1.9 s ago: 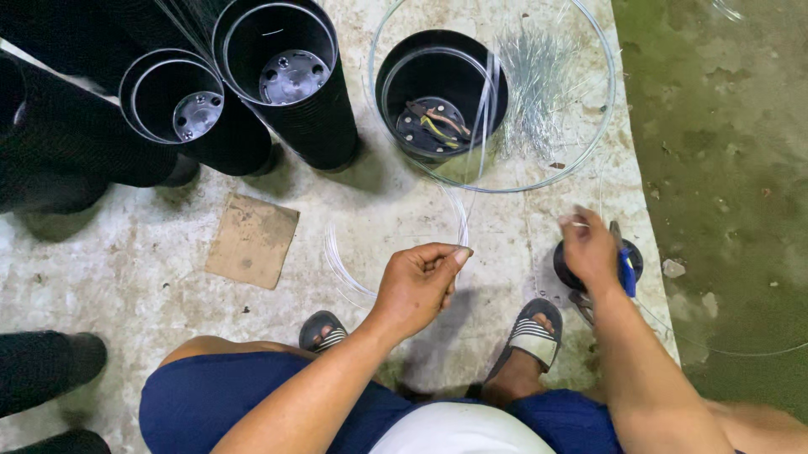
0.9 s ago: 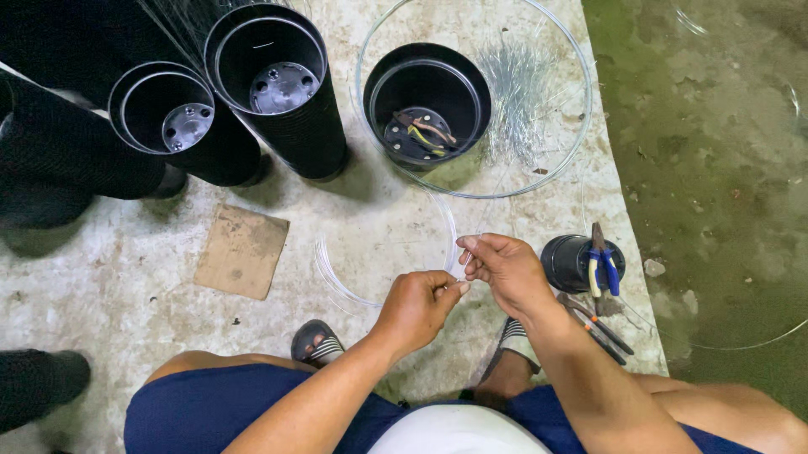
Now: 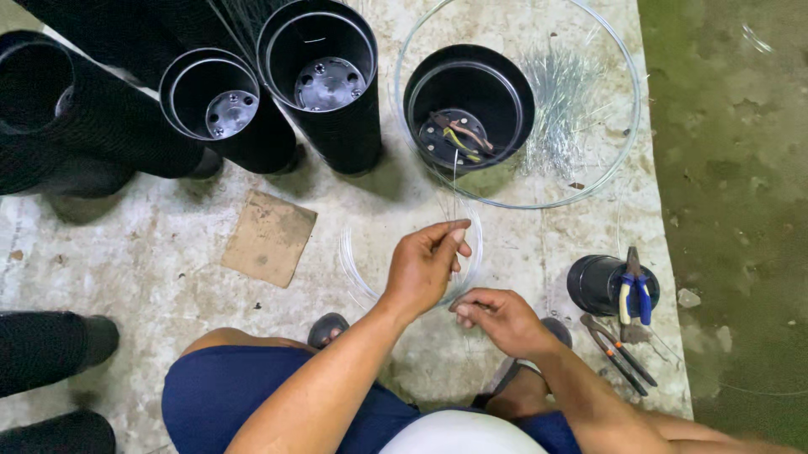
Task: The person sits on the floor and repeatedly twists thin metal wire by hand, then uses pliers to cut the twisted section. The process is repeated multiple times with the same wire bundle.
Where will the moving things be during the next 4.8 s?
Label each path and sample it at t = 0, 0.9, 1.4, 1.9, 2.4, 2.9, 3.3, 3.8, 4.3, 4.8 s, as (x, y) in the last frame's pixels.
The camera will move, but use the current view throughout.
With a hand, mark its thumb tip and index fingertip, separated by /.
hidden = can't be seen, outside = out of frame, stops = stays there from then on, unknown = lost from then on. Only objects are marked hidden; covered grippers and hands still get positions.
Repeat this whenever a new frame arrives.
thin wire hoop with twisted joint: (454, 208) (612, 80) hidden hidden hidden hidden hidden hidden hidden hidden
long thin wire strand: hidden hidden hidden (483, 262) (502, 269) (588, 277) (595, 296) (583, 298) (546, 307) (441, 251)
left hand: (461, 236)/(470, 226) (461, 218)/(426, 169) (460, 222)/(425, 168) (461, 237)/(433, 184) (461, 249)/(446, 210) (471, 294)/(427, 321) (424, 237)/(410, 214) (422, 231)/(376, 217) (393, 213)/(388, 192) (407, 213)/(417, 206)
right hand: (463, 310)/(457, 317) (572, 167)/(568, 174) (513, 249)/(518, 253) (475, 262)/(485, 264) (510, 260)/(507, 253) (618, 237)/(614, 237) (628, 263)/(628, 261) (625, 268)/(620, 261) (592, 273)/(595, 260) (571, 281)/(569, 257)

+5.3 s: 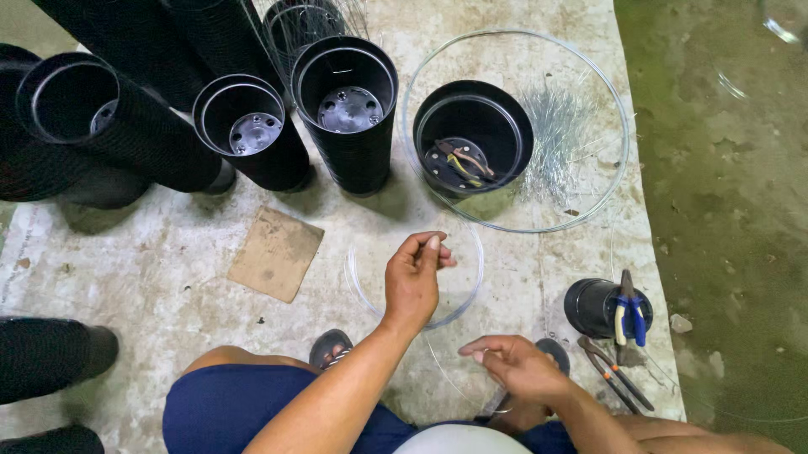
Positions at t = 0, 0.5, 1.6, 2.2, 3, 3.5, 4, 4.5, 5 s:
long thin wire strand: (436, 347) (479, 266) (453, 291) (462, 302) (471, 298) (487, 263) (461, 286) (453, 271) (454, 262)
left hand: (435, 241)/(445, 238) (476, 268)/(479, 263) (454, 253)/(464, 250) (409, 240)/(421, 241) (377, 256)/(388, 257) (411, 233)/(396, 208) (500, 314)/(500, 294) (501, 315)/(501, 313) (500, 309)/(499, 307)
right hand: (478, 360)/(462, 359) (500, 309)/(503, 273) (450, 331)/(452, 315) (514, 329)/(515, 323) (551, 335)/(559, 327) (532, 304)/(533, 305) (508, 313)/(508, 313) (506, 323)/(501, 322) (508, 317)/(503, 317)

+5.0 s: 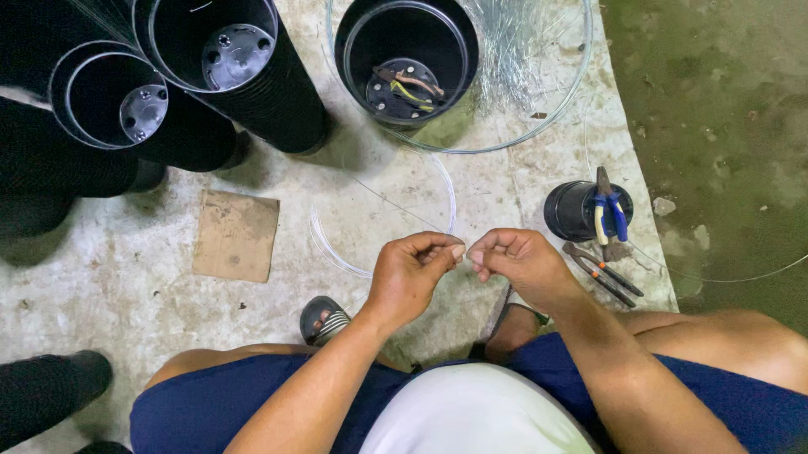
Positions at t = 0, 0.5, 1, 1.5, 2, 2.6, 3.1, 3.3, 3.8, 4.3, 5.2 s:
long thin wire strand: (407, 212) (408, 214) (438, 219) (448, 253) (434, 211) (447, 242) (446, 218) (460, 225) (456, 257) (461, 260) (479, 259)
left hand: (460, 252)/(462, 250) (460, 252)/(462, 250) (455, 258)/(458, 255) (451, 265)/(450, 274) (456, 264)/(448, 268) (457, 269)/(454, 286) (459, 272)/(453, 276) (462, 277)/(460, 275) (463, 273)/(460, 291) (455, 269)/(455, 243) (473, 271)/(477, 261)
right hand: (477, 256)/(472, 258) (479, 258)/(476, 262) (473, 260)/(467, 259) (469, 268)/(472, 263) (482, 262)/(470, 268) (481, 314)/(477, 284) (483, 268)/(477, 273) (482, 274)/(478, 278) (473, 282)/(475, 274) (481, 273)/(480, 263) (498, 265)/(499, 267)

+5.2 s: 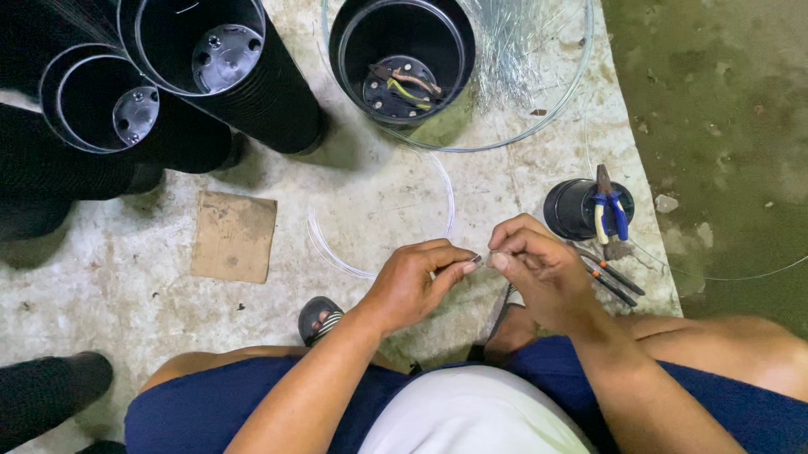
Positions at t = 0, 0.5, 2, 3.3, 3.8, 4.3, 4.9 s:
long thin wire strand: (477, 257) (482, 255) (427, 209) (428, 224) (442, 228) (438, 229) (439, 221)
short tie wire: hidden hidden (492, 109) (451, 218) (455, 223) (456, 214) (452, 217)
left hand: (471, 270)/(475, 259) (465, 271)/(472, 263) (427, 220)/(433, 215) (422, 233)/(428, 216) (439, 235)/(450, 231) (440, 233)/(429, 214) (428, 232)/(433, 219)
right hand: (496, 263)/(498, 265) (520, 239)/(508, 249) (482, 105)/(480, 103) (463, 224)/(462, 204) (475, 214)/(468, 211) (479, 206)/(477, 207) (473, 210)/(475, 213)

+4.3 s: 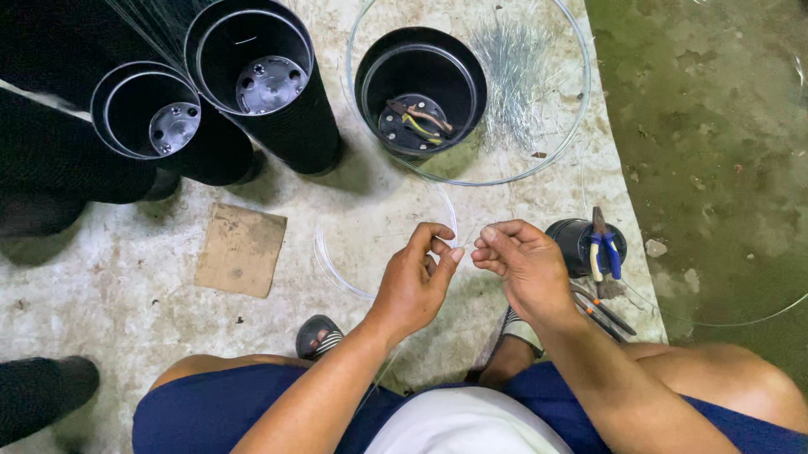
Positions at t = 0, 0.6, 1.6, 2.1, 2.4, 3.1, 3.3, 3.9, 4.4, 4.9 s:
long thin wire strand: (454, 252) (456, 244) (453, 254) (457, 256) (457, 256) (450, 257) (448, 259) (466, 288) (457, 268) (454, 260)
short tie wire: (470, 240) (468, 242) (476, 248) (477, 251) (474, 252) (462, 261) (458, 266) (481, 286) (471, 267) (467, 264)
left hand: (460, 255)/(449, 237) (448, 254)/(454, 241) (454, 262)/(455, 253) (455, 264)/(457, 257) (455, 265)/(458, 256) (450, 260)/(452, 256) (449, 264)/(449, 257) (467, 296)/(472, 289) (458, 275)/(459, 271) (455, 262)/(456, 255)
right hand: (492, 233)/(490, 234) (486, 236)/(487, 240) (499, 244)/(489, 244) (485, 255)/(479, 250) (482, 255)/(477, 251) (467, 269)/(469, 261) (465, 277)/(463, 268) (484, 278)/(478, 278) (479, 278)/(473, 280) (473, 273)/(477, 267)

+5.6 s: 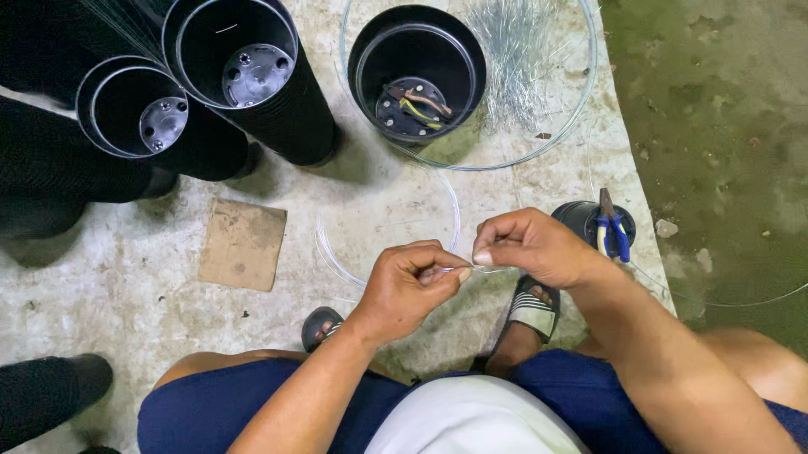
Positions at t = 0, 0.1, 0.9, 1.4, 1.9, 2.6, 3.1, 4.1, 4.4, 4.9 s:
long thin wire strand: (462, 269) (460, 265) (454, 250) (457, 269) (452, 259) (462, 271) (460, 270) (451, 263) (457, 273) (462, 283)
short tie wire: (478, 267) (478, 265) (462, 249) (469, 268) (462, 257) (472, 271) (470, 270) (461, 262) (468, 269) (471, 282)
left hand: (463, 277)/(467, 273) (459, 273)/(462, 267) (454, 258)/(453, 250) (459, 277)/(460, 276) (452, 266)/(449, 264) (461, 280)/(462, 272) (458, 277)/(455, 274) (452, 271)/(451, 274) (456, 282)/(453, 281) (459, 292)/(460, 286)
right hand: (484, 256)/(479, 258) (480, 259)/(476, 263) (469, 259)/(472, 255) (472, 260)/(468, 265) (470, 263)/(473, 254) (477, 277)/(476, 266) (472, 275)/(467, 275) (473, 269)/(470, 265) (478, 272)/(478, 270) (474, 279)/(474, 288)

